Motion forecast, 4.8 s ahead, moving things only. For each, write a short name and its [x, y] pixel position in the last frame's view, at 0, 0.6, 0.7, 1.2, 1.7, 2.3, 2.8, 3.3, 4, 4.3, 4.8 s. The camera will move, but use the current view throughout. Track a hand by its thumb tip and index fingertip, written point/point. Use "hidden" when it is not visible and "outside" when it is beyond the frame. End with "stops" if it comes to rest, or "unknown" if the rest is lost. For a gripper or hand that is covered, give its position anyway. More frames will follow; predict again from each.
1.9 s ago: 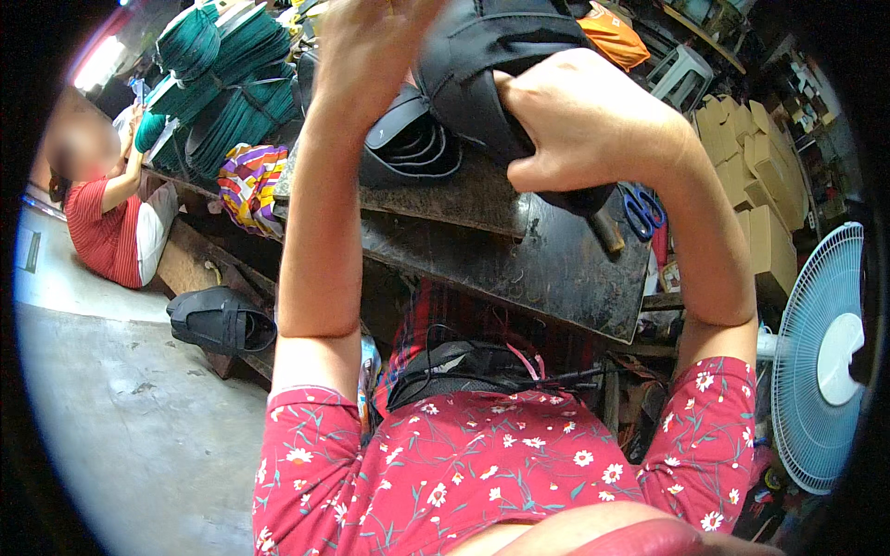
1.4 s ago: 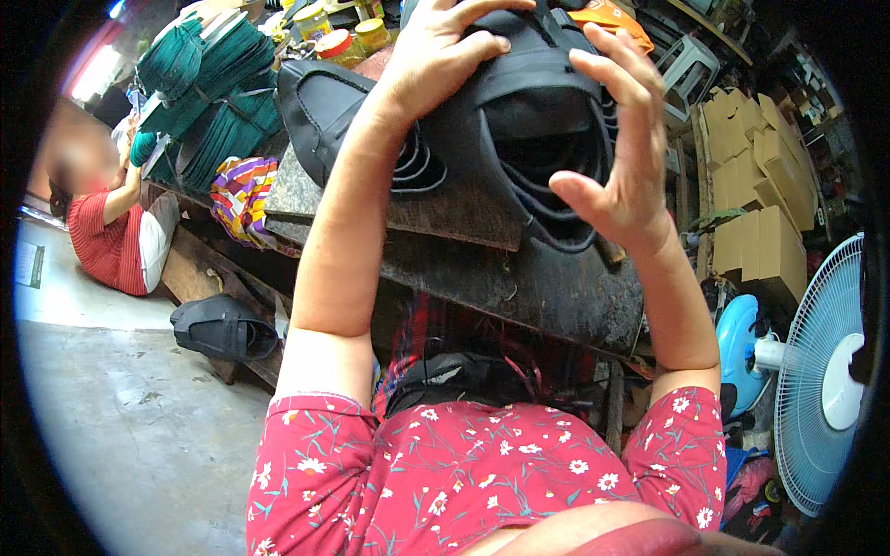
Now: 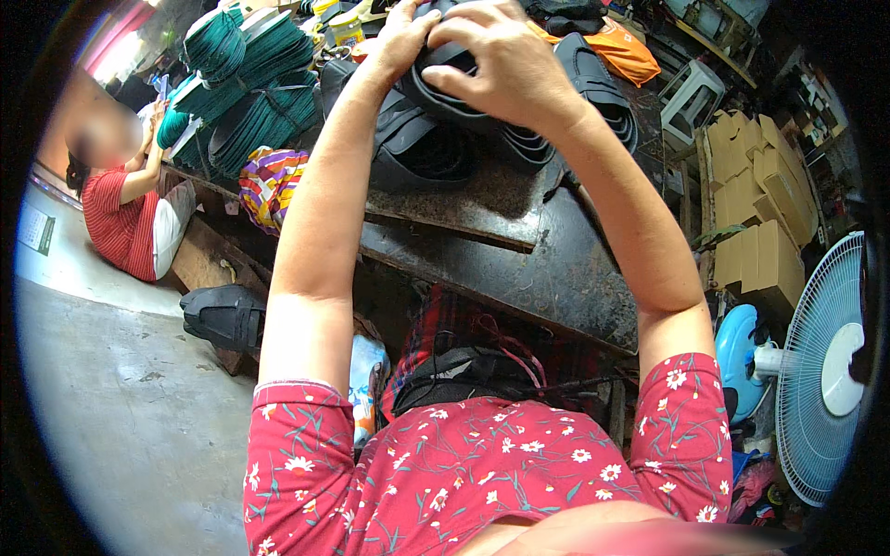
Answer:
stack of black shoe uppers: [459, 69] [460, 47] [460, 47] [460, 47] [460, 47] [460, 47] [460, 47] [460, 47] [460, 47] [460, 47] [465, 66]
stack of black shoe uppers: [225, 316] [225, 316] [225, 316] [225, 316] [219, 313] [219, 306] [188, 323] [232, 97] [612, 57] [615, 35] [615, 68]
left hand: [434, 16]/outside [403, 184]/[396, 158] [355, 246]/[350, 228] [305, 321]/[277, 313] [284, 312]/[253, 304] [274, 307]/[242, 303] [231, 319]/[207, 327] [375, 235]/[236, 182] [632, 161]/[623, 108] [640, 104]/[636, 76] [498, 31]/[487, 5]
right hand: [434, 76]/[438, 35] [428, 108]/[424, 57] [404, 181]/[384, 138] [439, 242]/[419, 226] [441, 241]/[421, 222] [438, 248]/[416, 226] [429, 248]/[407, 231] [567, 255]/[626, 106] [639, 114]/[647, 100] [644, 84]/[657, 71] [626, 93]/[636, 89]

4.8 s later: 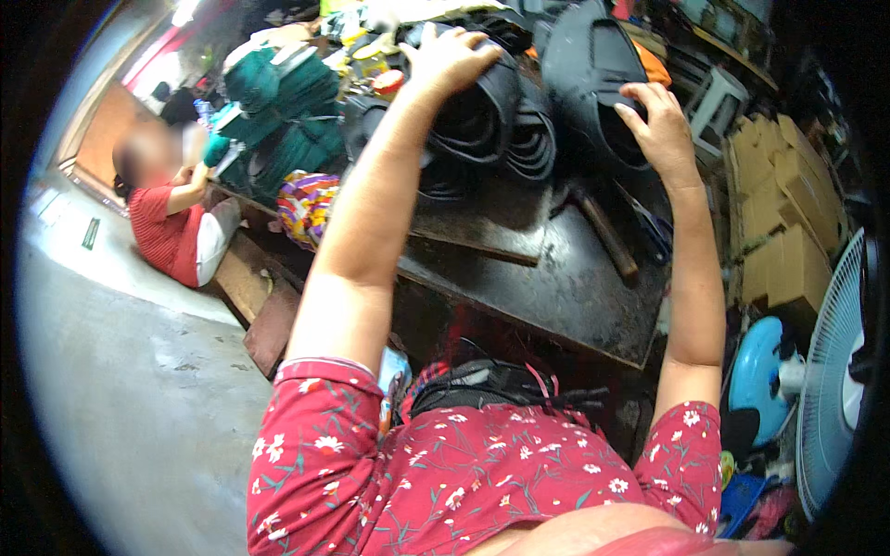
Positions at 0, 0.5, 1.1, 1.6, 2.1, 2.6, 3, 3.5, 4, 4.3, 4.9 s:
stack of black shoe uppers: [470, 95] [474, 95] [478, 97] [478, 99] [478, 102] [468, 97] [471, 104] [472, 82] [467, 82] [463, 83] [446, 104]
stack of black shoe uppers: [595, 81] [601, 92] [586, 75] [655, 49] [585, 79] [573, 68] [585, 76] [580, 89] [579, 86] [582, 94] [561, 62]
left hand: [499, 58]/[489, 34] [490, 46]/[477, 36] [497, 53]/[485, 41] [498, 50]/[486, 40] [500, 52]/[488, 44] [509, 55]/[492, 36] [512, 58]/[483, 32] [497, 88]/[482, 57] [492, 85]/[480, 56] [497, 85]/[473, 49] [413, 45]/[407, 29]
right hand: [620, 105]/[631, 99] [597, 164]/[617, 122] [597, 129]/[611, 96] [666, 59]/[671, 45] [618, 118]/[609, 92] [574, 128]/[593, 101] [577, 66]/[585, 37] [569, 107]/[568, 62] [568, 106]/[570, 54] [563, 72]/[569, 38] [510, 107]/[496, 47]

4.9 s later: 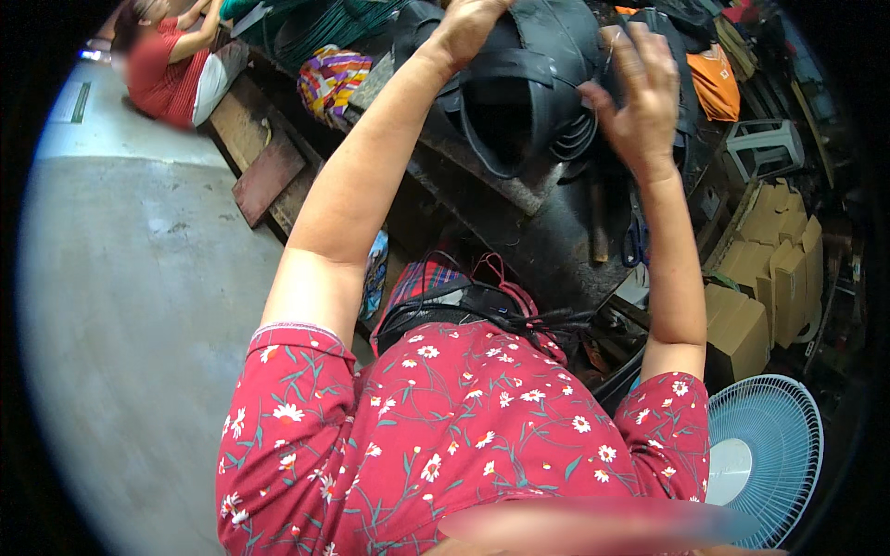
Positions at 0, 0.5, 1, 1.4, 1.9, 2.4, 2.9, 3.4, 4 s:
stack of black shoe uppers: [517, 76] [542, 61] [502, 62] [502, 62] [502, 62] [502, 62] [502, 62] [528, 65] [533, 39]
light blue printed bag: [375, 274] [375, 274] [375, 274] [356, 245] [261, 232] [308, 215] [349, 249] [365, 263] [365, 263]
left hand: outside [552, 74]/[524, 23] [414, 152]/[387, 120] [355, 273]/[319, 282] [254, 274]/[251, 266] [282, 259]/[275, 245] [332, 289]/[299, 289] [476, 111]/[472, 59] [543, 44]/[546, 12]
right hand: [574, 93]/[594, 39] [583, 52]/[570, 13] [578, 68]/[612, 19] [597, 115]/[633, 60] [619, 109]/[658, 63] [622, 131]/[656, 87] [566, 150]/[600, 83] [552, 60]/[556, 19] [537, 51]/[550, 20]

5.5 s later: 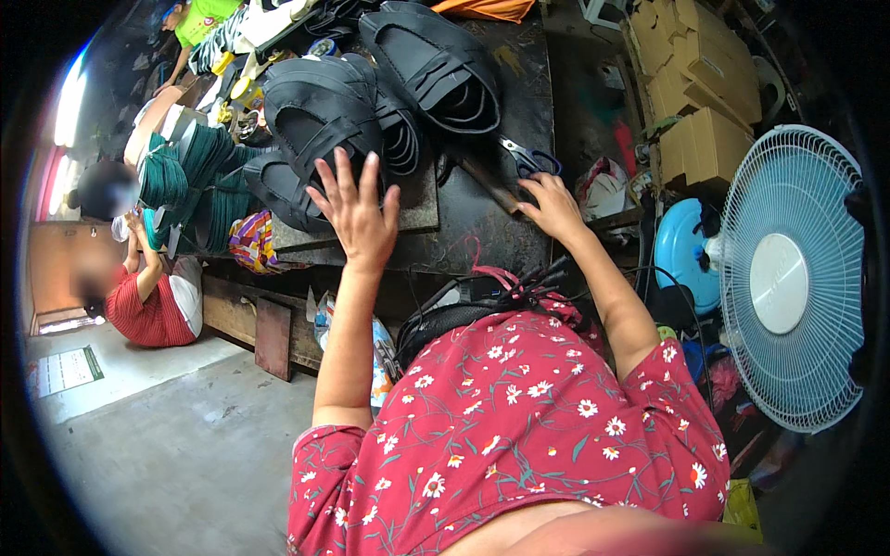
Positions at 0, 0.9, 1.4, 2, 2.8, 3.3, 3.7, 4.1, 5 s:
stack of black shoe uppers: [431, 69] [423, 58] [424, 44] [428, 49] [440, 55] stops
left hand: [393, 189]/[371, 156] [397, 158]/[389, 128] [431, 57]/[436, 43] [439, 61]/[434, 45] [487, 138]/[506, 119] [475, 237]/[483, 216] [471, 233]/[472, 210] [474, 234]/[475, 212] [479, 233]/[483, 213]
right hand: [521, 208]/[522, 182] [464, 113]/[449, 103] [436, 104]/[436, 71] [436, 121]/[431, 93] [557, 167]/[557, 158] [654, 206]/[680, 198] [653, 223]/[678, 206] [660, 216]/[689, 200] [553, 234]/[559, 230]

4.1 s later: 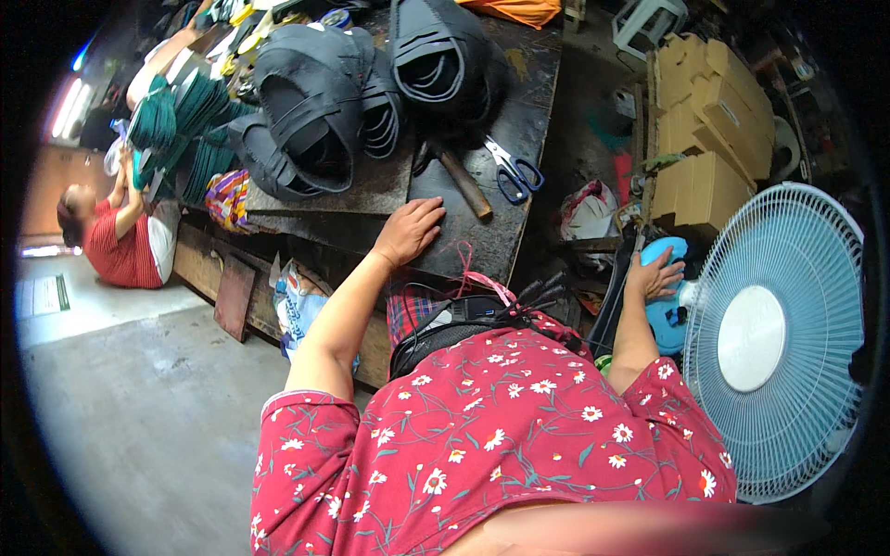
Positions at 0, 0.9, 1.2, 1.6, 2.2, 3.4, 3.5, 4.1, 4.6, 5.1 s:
left hand: [438, 231]/[443, 209] [442, 231]/[451, 212] [429, 268]/[430, 240] [415, 338]/[415, 311] [369, 352]/[375, 328] [460, 381]/[444, 362] [466, 379]/[449, 361] [509, 352]/[483, 340] [542, 263]/[510, 256] [506, 227]/[493, 220]
right hand: [637, 251]/[671, 241] [517, 246]/[525, 243] [522, 305]/[518, 295] [523, 298]/[520, 297] [472, 297]/[481, 295] [489, 266]/[494, 263] [491, 265]/[497, 259] [512, 217]/[514, 218] [536, 151]/[539, 159] [550, 131]/[553, 136]

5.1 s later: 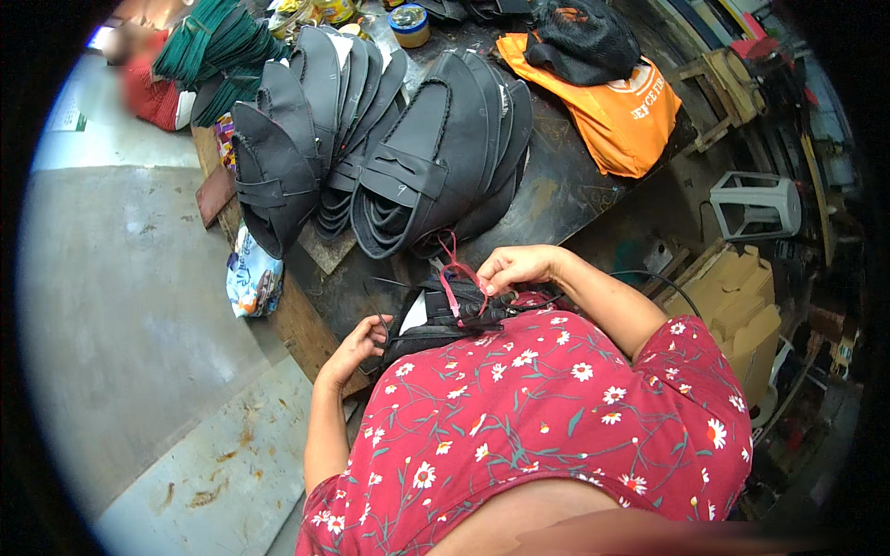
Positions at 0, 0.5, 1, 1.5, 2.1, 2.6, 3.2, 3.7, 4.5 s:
stack of black shoe uppers: [431, 153] [431, 153] [434, 162] [512, 117] [530, 94] [555, 115] [539, 99] [525, 144] [531, 96]
stack of black shoe uppers: [489, 206] [489, 206] [476, 196] [535, 201] [552, 178] [543, 192] hidden hidden hidden
left hand: [381, 343]/[389, 320] [392, 303]/[407, 300] [350, 247]/[376, 224] [473, 193]/[498, 185] [488, 162]/[500, 167] [492, 132]/[509, 138] [461, 103]/[498, 93] [440, 130]/[470, 117] [465, 127]/[478, 116]
right hand: [486, 294]/[488, 298] [504, 297]/[506, 302] [585, 230]/[580, 227] [522, 211]/[500, 166] [560, 146]/[545, 108] [596, 198]/[582, 145] [563, 206]/[550, 151] [452, 226]/[464, 205] [312, 224]/[283, 195]

